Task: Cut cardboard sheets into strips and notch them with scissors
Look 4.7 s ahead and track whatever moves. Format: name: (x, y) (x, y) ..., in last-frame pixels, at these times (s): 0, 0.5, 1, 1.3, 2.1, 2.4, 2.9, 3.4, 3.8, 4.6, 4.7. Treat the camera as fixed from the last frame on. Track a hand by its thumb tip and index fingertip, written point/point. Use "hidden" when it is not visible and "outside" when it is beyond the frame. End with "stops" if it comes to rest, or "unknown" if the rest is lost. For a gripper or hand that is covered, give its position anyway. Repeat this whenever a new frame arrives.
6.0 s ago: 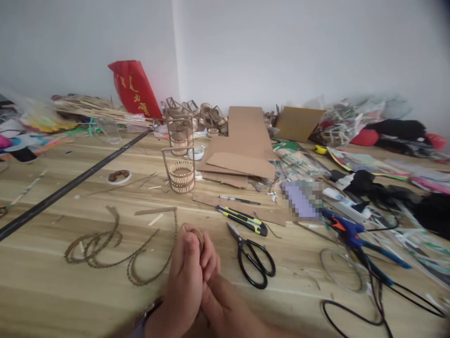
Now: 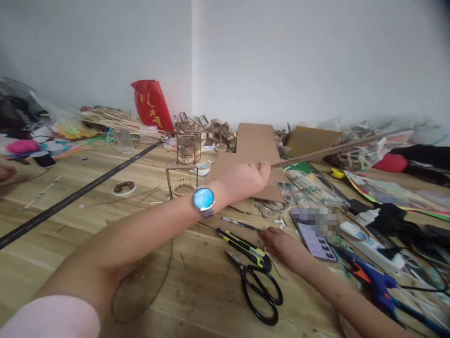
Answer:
rounded brown cardboard sheet: (334, 149) (292, 242) outside (254, 333) (242, 311) (243, 298) (242, 289) (241, 288) (243, 278) stops
clear plastic ruler: (236, 235) (224, 240) (206, 265) (221, 235) (233, 315) (239, 309) (243, 294) (245, 308) (247, 295) stops
black scissors: (256, 284) (256, 284) (248, 256) (257, 240) (264, 240) stops
yellow and black utility knife: (246, 248) (246, 248) (246, 242) (248, 224) (247, 220) stops
right hand: (264, 244)/(260, 242) (260, 274)/(251, 272) (259, 283)/(248, 275) (264, 251)/(257, 247) outside/(259, 300) outside/(251, 302) (294, 322)/(277, 294) outside/(294, 315) (313, 323)/(293, 298) (314, 320)/(297, 302) (314, 321)/(297, 302)

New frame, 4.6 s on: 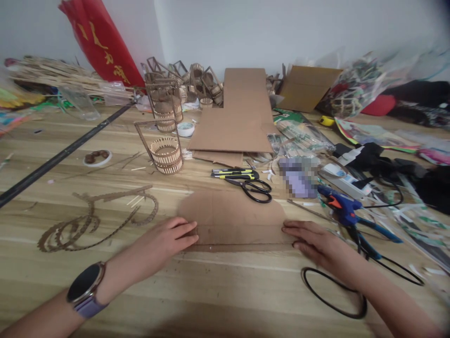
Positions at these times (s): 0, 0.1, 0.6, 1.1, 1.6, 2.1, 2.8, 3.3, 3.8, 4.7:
clear plastic ruler: (239, 235) (239, 235) (238, 235) (242, 235) (254, 235) (267, 234) stops
left hand: (169, 240)/(196, 238) (170, 240)/(197, 238) (181, 243)/(195, 237) (210, 237)/(208, 247) unknown
right hand: (293, 241)/(279, 231) (293, 241)/(279, 231) (293, 242)/(280, 232) (293, 240)/(280, 233) (297, 203)/(286, 204) (281, 163)/(282, 156) (324, 199)/(317, 197) (301, 180)/(303, 180) (297, 171)/(297, 170) (303, 178)/(305, 176)

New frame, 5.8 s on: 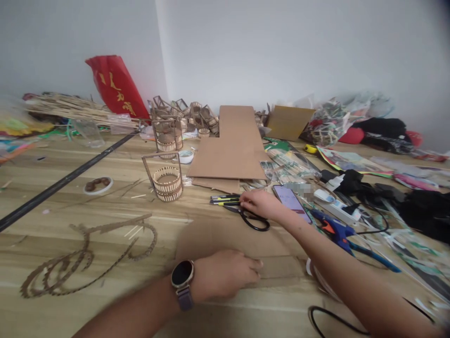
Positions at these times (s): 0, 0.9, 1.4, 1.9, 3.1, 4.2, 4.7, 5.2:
rounded brown cardboard sheet: (238, 243) (238, 243) (238, 243) (238, 243) (232, 253) (234, 251) stops
clear plastic ruler: (267, 269) (267, 268) (267, 267) (264, 267) (239, 270) (239, 268) stops
black and clear pen: hidden hidden (269, 167) hidden (304, 257) stops
right hand: (241, 205)/(241, 200) (210, 198)/(208, 193) (256, 163)/(263, 164) unknown

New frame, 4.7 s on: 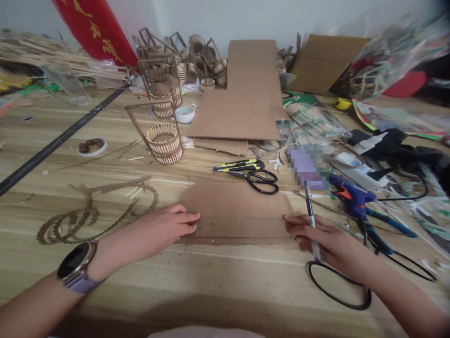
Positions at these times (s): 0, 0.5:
left hand: (181, 229)/(196, 234) (204, 223)/(223, 232)

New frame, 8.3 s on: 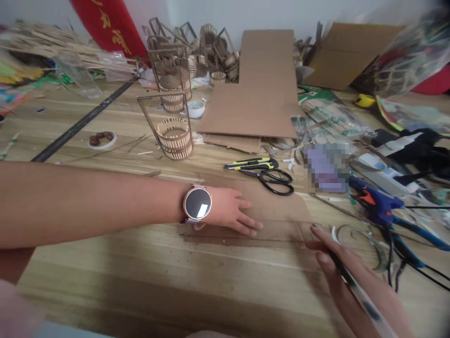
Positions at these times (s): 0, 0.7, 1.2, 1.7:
black and clear pen: (355, 288) (245, 280) (259, 274) (354, 281)
right hand: (317, 256)/(305, 232) (217, 253)/(210, 255) (227, 249)/(222, 251) (319, 262)/(318, 262)

